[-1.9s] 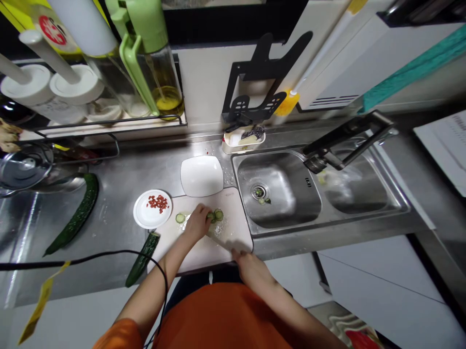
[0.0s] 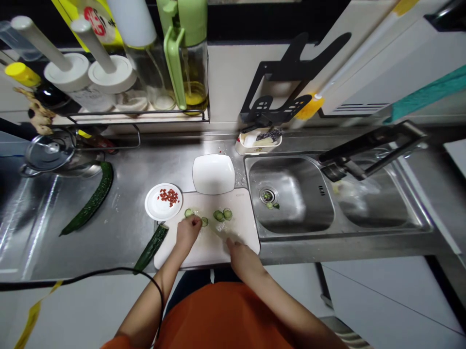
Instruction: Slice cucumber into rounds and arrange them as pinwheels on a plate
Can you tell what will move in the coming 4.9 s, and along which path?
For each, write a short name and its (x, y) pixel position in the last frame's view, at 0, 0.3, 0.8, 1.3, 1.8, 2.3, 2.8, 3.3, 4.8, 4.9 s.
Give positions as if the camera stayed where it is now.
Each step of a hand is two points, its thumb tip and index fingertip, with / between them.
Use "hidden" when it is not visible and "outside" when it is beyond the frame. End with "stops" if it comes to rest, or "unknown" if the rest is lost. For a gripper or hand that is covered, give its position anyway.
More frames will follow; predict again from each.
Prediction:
round cucumber slice: (204, 222) (203, 222) (204, 222) (192, 214) stops
round cucumber slice: hidden hidden hidden (218, 215) (218, 215) (219, 215) (219, 216) (219, 216) (205, 221) (205, 222)
left hand: (199, 222)/(201, 225) (199, 222)/(201, 224) (199, 222)/(201, 224) (189, 217)/(190, 220) (189, 214)/(188, 211) (216, 217)/(220, 209) (218, 217)/(220, 213) (218, 217)/(222, 214) (202, 220)/(203, 221) (201, 221)/(202, 222)
right hand: (239, 253)/(228, 245) (239, 254)/(228, 247) (238, 255)/(227, 245) (248, 262)/(235, 254) stops

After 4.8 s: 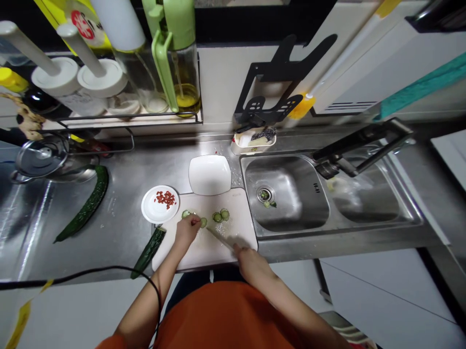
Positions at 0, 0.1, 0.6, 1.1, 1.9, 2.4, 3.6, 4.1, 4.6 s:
round cucumber slice: (202, 222) (202, 223) (200, 225) (200, 224) (200, 224) (200, 224) hidden (186, 215) (186, 215)
left hand: (200, 221)/(200, 222) (199, 222)/(199, 223) (197, 226)/(199, 221) (195, 224)/(197, 220) (193, 224)/(196, 222) (193, 224)/(196, 222) (200, 217)/(202, 212) (215, 220)/(216, 215) (216, 220)/(217, 219)
right hand: (249, 262)/(235, 253) (248, 261)/(234, 252) (241, 255)/(230, 248) (240, 256)/(230, 248) (233, 252)/(224, 246) (231, 251)/(222, 245) (245, 262)/(233, 252) (249, 264)/(234, 253) (250, 264)/(235, 253)

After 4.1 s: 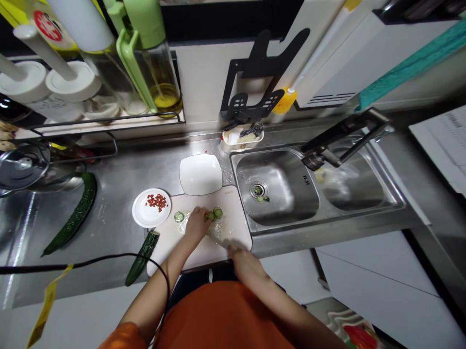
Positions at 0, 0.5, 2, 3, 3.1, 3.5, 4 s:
round cucumber slice: (210, 215) (210, 216) (197, 222) (185, 217) (181, 216) stops
left hand: (208, 219)/(210, 214) (209, 220)/(210, 218) (191, 223)/(193, 222) (181, 220)/(181, 219) (177, 219)/(177, 217) (177, 218)/(176, 214) (205, 218)/(204, 213)
right hand: (243, 260)/(229, 250) (244, 260)/(230, 251) (229, 246)/(221, 241) (241, 255)/(228, 246) stops

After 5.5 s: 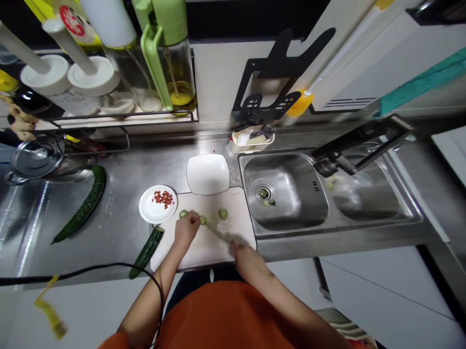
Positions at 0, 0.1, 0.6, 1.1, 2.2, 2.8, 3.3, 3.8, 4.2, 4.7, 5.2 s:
round cucumber slice: (202, 220) (202, 220) (201, 221) (201, 220) (187, 214) stops
round cucumber slice: (224, 213) (224, 213) (224, 213) (224, 213) (224, 213) (224, 213) (224, 213) (224, 214) (223, 213) (205, 218) (203, 219)
left hand: (198, 220)/(199, 221) (197, 220)/(199, 221) (195, 220)/(198, 220) (196, 219)/(198, 220) (183, 217)/(184, 216) (196, 214)/(196, 209) (221, 216)/(221, 213) (222, 215)/(222, 214) (220, 215)/(222, 214) (202, 218)/(204, 219) (198, 218)/(200, 221)
right hand: (245, 258)/(233, 249) (242, 254)/(231, 245) (234, 248)/(224, 239) (233, 246)/(224, 240) (242, 256)/(230, 241) (243, 257)/(231, 243) (250, 262)/(236, 248) (250, 261)/(237, 249) (250, 259)/(237, 249) (251, 260)/(236, 247) (244, 251)/(231, 239)

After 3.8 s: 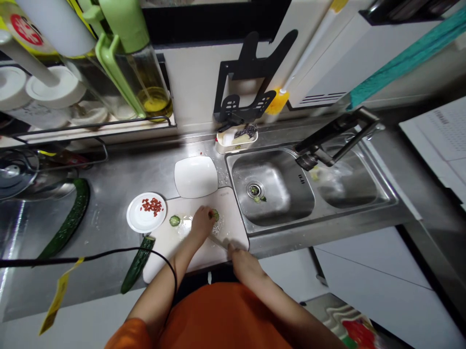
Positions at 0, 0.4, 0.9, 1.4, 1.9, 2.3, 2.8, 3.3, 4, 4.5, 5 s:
kitchen knife: (221, 243) (221, 242) (219, 242) (216, 235) (213, 235) (213, 235) (212, 235) (214, 235) (215, 236) (219, 240) (222, 241)
round cucumber slice: (214, 215) (213, 215) (196, 222) (193, 223) (194, 223) (194, 222) (194, 223) (194, 223) (174, 220) stops
left hand: (213, 217)/(213, 216) (211, 217)/(212, 216) (192, 222)/(194, 223) (189, 223)/(191, 225) (188, 223)/(190, 225) (188, 222)/(190, 224) (188, 222)/(190, 224) (189, 222)/(191, 224) (169, 224)/(171, 224) (192, 218)/(192, 211) (211, 215)/(211, 211)
right hand: (242, 260)/(229, 249) (242, 258)/(230, 249) (243, 259)/(229, 247) (235, 250)/(223, 240) (227, 245)/(216, 235) (226, 244)/(215, 236) (225, 243)/(215, 235) (229, 248)/(217, 233) (233, 250)/(221, 236) (234, 256)/(225, 241) (240, 255)/(228, 246)

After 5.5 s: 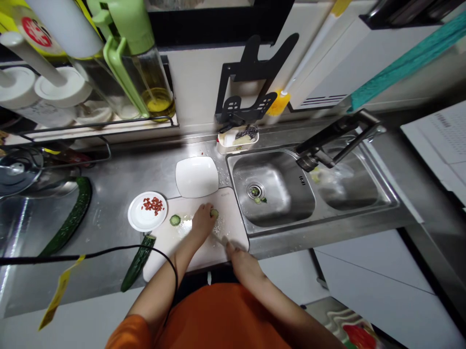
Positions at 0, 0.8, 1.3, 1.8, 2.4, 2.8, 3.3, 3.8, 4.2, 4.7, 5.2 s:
kitchen knife: (222, 240) (221, 240) (219, 237) (215, 234) (214, 235) (212, 236) (215, 239) (217, 239) (218, 241) (237, 214) (237, 210)
round cucumber slice: (214, 213) (208, 215) (196, 223) (195, 223) (195, 223) (195, 223) (195, 224) (175, 220) stops
left hand: (212, 215)/(213, 209) (204, 215)/(206, 215) (191, 224)/(193, 226) (189, 225)/(192, 227) (189, 225)/(192, 227) (190, 224)/(192, 226) (190, 224)/(192, 226) (171, 223)/(173, 224) (169, 223)/(169, 219) stops
right hand: (240, 255)/(228, 244) (241, 256)/(228, 243) (242, 257)/(228, 246) (230, 248)/(219, 238) (228, 248)/(218, 238) (226, 249)/(216, 237) (234, 257)/(223, 240) (238, 257)/(225, 240) (237, 257)/(225, 240) (244, 242)/(240, 224) (240, 234)/(238, 218)

